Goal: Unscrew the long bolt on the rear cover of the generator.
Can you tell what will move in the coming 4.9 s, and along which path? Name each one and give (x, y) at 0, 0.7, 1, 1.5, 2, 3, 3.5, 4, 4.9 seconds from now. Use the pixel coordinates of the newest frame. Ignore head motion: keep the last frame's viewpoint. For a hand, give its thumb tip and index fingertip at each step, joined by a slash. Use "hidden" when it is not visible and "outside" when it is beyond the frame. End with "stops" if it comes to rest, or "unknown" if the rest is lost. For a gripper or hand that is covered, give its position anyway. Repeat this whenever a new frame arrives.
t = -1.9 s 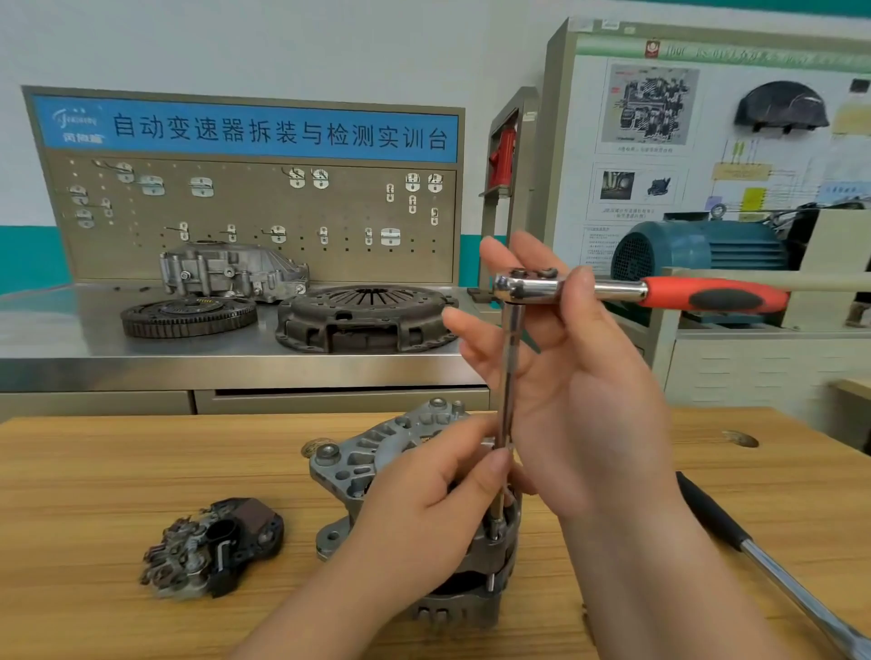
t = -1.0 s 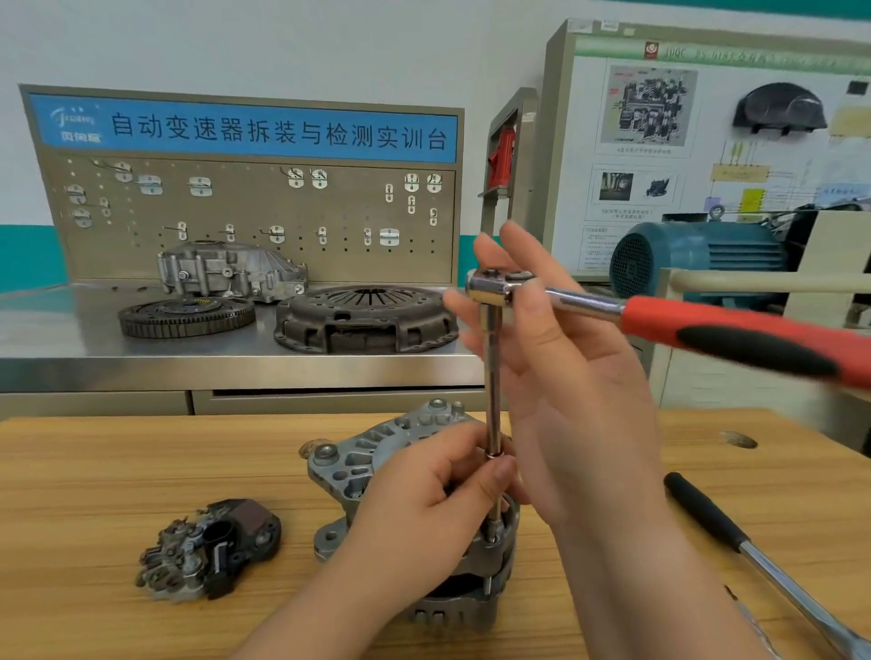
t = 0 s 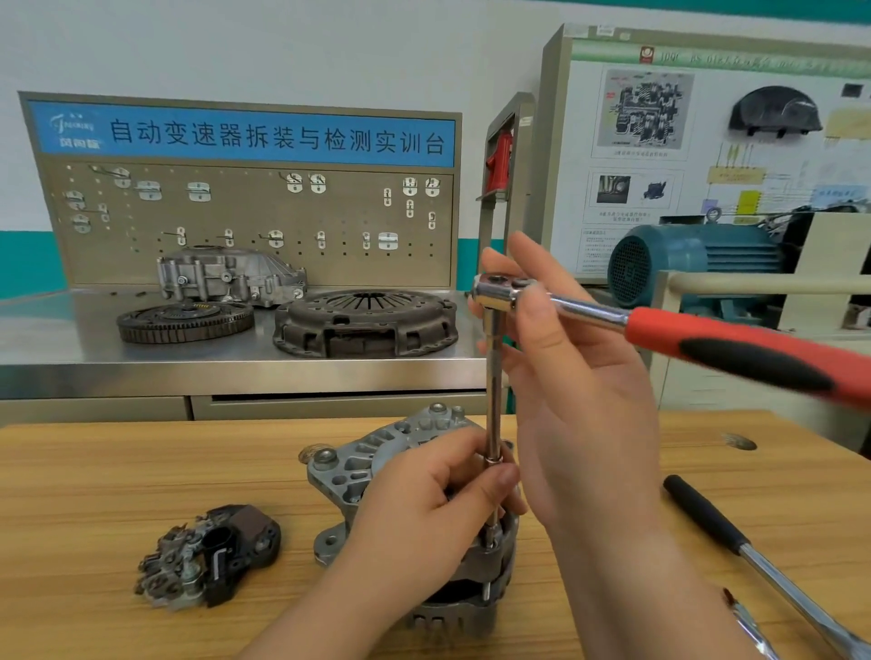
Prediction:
red-handled ratchet wrench with extension bar: (592, 312) (596, 293) (580, 311) (575, 317) (572, 322) (536, 278) (450, 215) (467, 219) (589, 243)
long steel bolt: (486, 591) (486, 591) (486, 591) (486, 591) (486, 591) (486, 591) (486, 591) (475, 541) (657, 640)
left hand: (513, 466)/(528, 449) (505, 452)/(531, 446) (510, 456)/(527, 445) (511, 455)/(524, 455) (515, 462)/(532, 443) (508, 459)/(521, 462) (446, 392)/(477, 414) (452, 391)/(470, 420) (449, 409)/(500, 440)
right hand: (511, 292)/(499, 244) (555, 273)/(493, 251) (497, 294)/(485, 237) (485, 287)/(476, 232) (480, 302)/(475, 232) (535, 284)/(456, 294) (490, 496)/(494, 510) (461, 476)/(470, 486) (609, 565)/(626, 574)

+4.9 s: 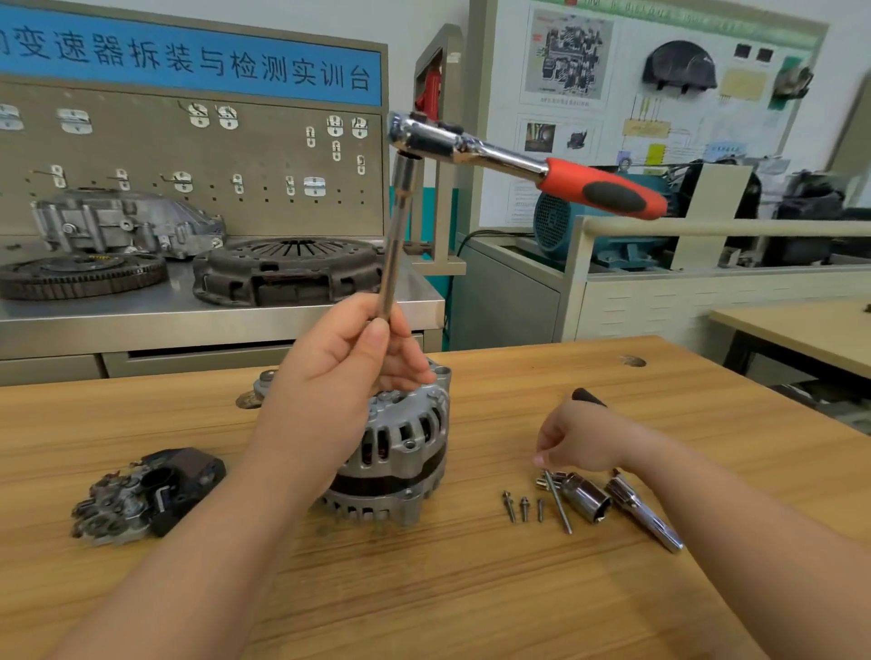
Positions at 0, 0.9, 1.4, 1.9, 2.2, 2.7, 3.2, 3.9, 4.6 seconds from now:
red-handled ratchet wrench with extension bar: (497, 159) (326, 50) (361, 127) (406, 228) (428, 220) (440, 208) (474, 220) (489, 225) (463, 229)
silver generator (alternator): (388, 446) (388, 446) (356, 440) (370, 462) stops
long steel bolt: (558, 501) (530, 510) (530, 510) (530, 510) (530, 510) hidden hidden hidden hidden
long steel bolt: hidden hidden hidden (398, 474) (398, 474) (398, 474) (406, 471) (407, 466) (412, 460)
left hand: (382, 319)/(425, 337) (256, 260)/(289, 268) (288, 297)/(320, 302) (361, 382)/(367, 382) (390, 374)/(416, 355) (428, 377)/(441, 337) (424, 384)/(416, 388) (425, 387)/(440, 390) (424, 384)/(438, 396)
right hand: (526, 458)/(539, 463) (410, 375)/(407, 365) (360, 443)/(339, 392) (390, 416)/(383, 368) (422, 228)/(372, 219) (445, 182)/(397, 188) (451, 199)/(407, 198) (453, 200)/(407, 212) (467, 211)/(421, 188)

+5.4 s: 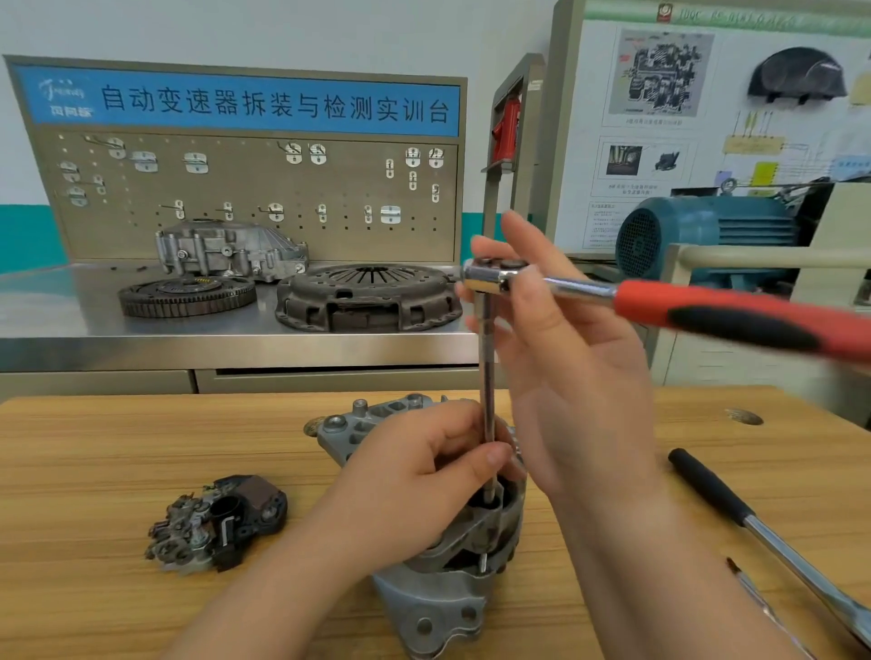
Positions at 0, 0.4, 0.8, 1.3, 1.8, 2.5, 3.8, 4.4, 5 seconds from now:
red-handled ratchet wrench with extension bar: (578, 288) (570, 296) (586, 273) (596, 272) (592, 273) (590, 272) (582, 281) (586, 276) (591, 265)
right hand: (500, 268)/(472, 224) (502, 261)/(463, 242) (533, 255)/(509, 219) (533, 258)/(521, 213) (528, 260)/(513, 224) (528, 258)/(508, 221) (523, 262)/(518, 225) (523, 253)/(501, 220) (562, 253)/(501, 224)

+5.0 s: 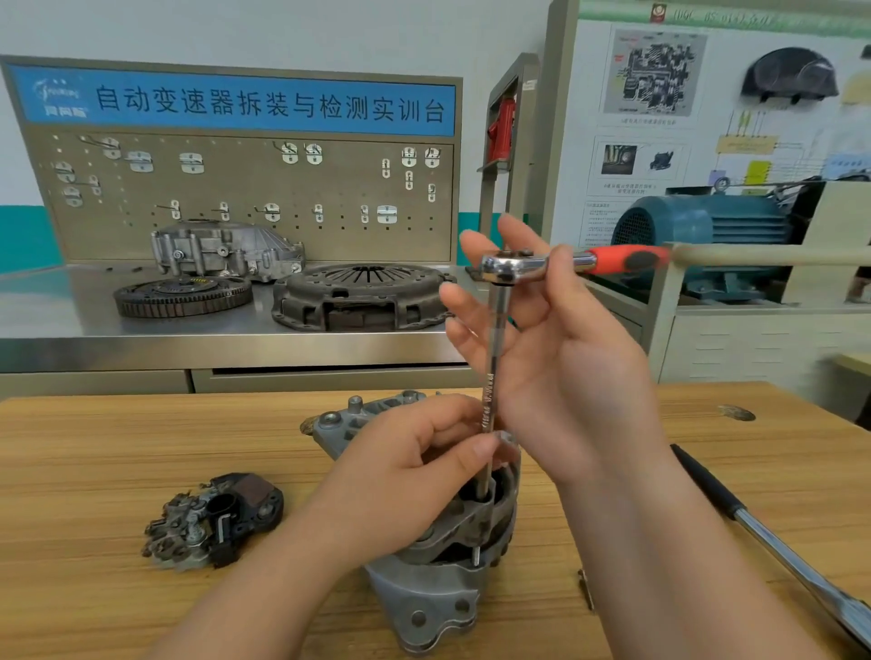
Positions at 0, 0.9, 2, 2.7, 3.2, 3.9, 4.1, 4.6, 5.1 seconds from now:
red-handled ratchet wrench with extension bar: (578, 261) (583, 268) (583, 263) (567, 285) (565, 285) (577, 269) (567, 262) (573, 262) (575, 257)
left hand: (493, 434)/(515, 443) (487, 437)/(507, 432) (491, 439)/(523, 448) (492, 436)/(512, 436) (489, 449)/(512, 438) (473, 442)/(504, 430) (481, 446)/(506, 447) stops
right hand: (549, 249)/(490, 221) (512, 253)/(488, 217) (545, 251)/(493, 222) (493, 261)/(493, 208) (477, 252)/(468, 203) (526, 246)/(483, 220) (519, 247)/(489, 214) (522, 245)/(489, 212) (540, 243)/(489, 214)

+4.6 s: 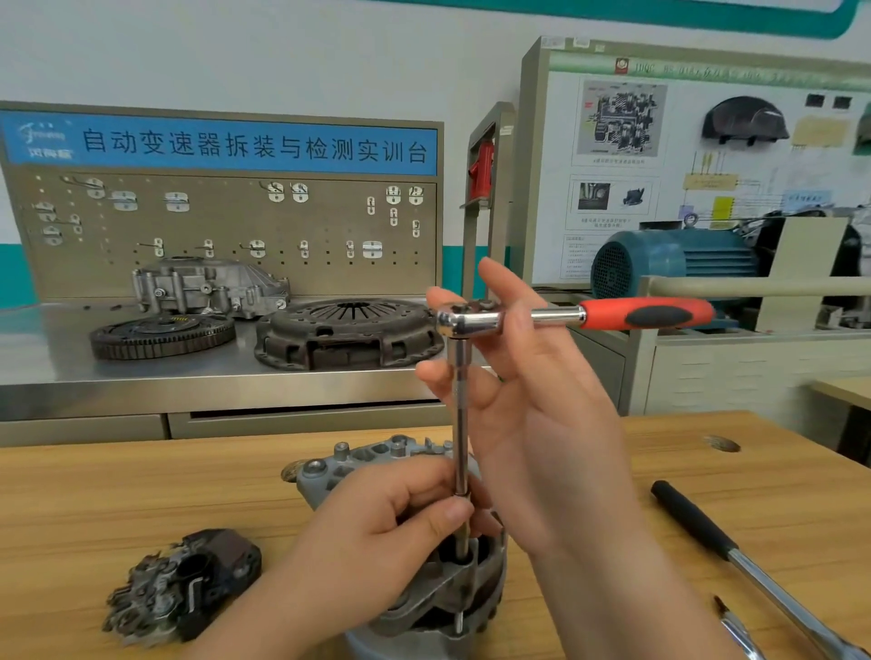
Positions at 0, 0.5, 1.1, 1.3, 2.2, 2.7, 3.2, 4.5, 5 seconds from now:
red-handled ratchet wrench with extension bar: (551, 316) (553, 311) (555, 322) (559, 320) (545, 330) (547, 327) (563, 318) (527, 335) (550, 323)
left hand: (471, 501)/(502, 486) (472, 500)/(508, 498) (470, 504)/(495, 507) (471, 499)/(497, 493) (467, 498)/(491, 486) (478, 492)/(501, 474) (471, 496)/(496, 496) (489, 514)/(484, 484) (494, 506)/(490, 497)
right hand: (500, 304)/(467, 270) (518, 302)/(467, 272) (494, 316)/(465, 271) (499, 309)/(467, 264) (462, 331)/(427, 304) (471, 312)/(444, 268) (492, 302)/(469, 265) (468, 327)/(442, 290) (477, 312)/(464, 267)

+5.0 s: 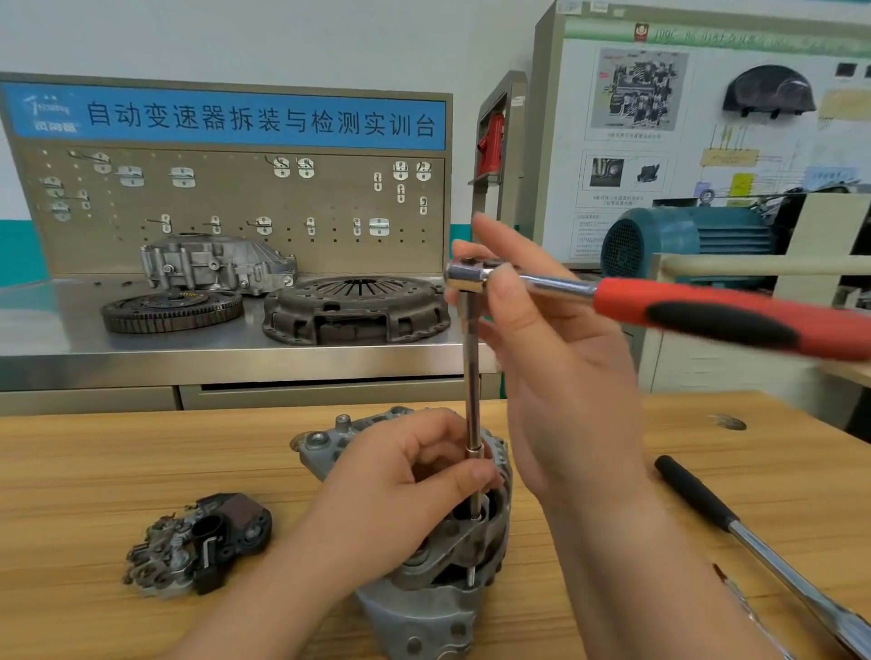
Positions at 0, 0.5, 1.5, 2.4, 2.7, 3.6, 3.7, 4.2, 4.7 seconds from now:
red-handled ratchet wrench with extension bar: (558, 286) (570, 279) (576, 278) (535, 291) (567, 271) (561, 268) (562, 269) (570, 270) (573, 272)
left hand: (499, 469)/(494, 461) (508, 462)/(501, 452) (490, 457)/(511, 451) (475, 473)/(481, 467) (472, 459)/(503, 458) (480, 463)/(502, 458) (482, 463)/(503, 465) (480, 460)/(499, 457) (475, 458)/(495, 461)
right hand: (485, 272)/(472, 225) (502, 259)/(473, 218) (515, 262)/(475, 220) (482, 280)/(451, 235) (536, 257)/(466, 232) (533, 256)/(469, 232) (523, 252)/(480, 224) (529, 245)/(482, 226) (499, 254)/(480, 220)

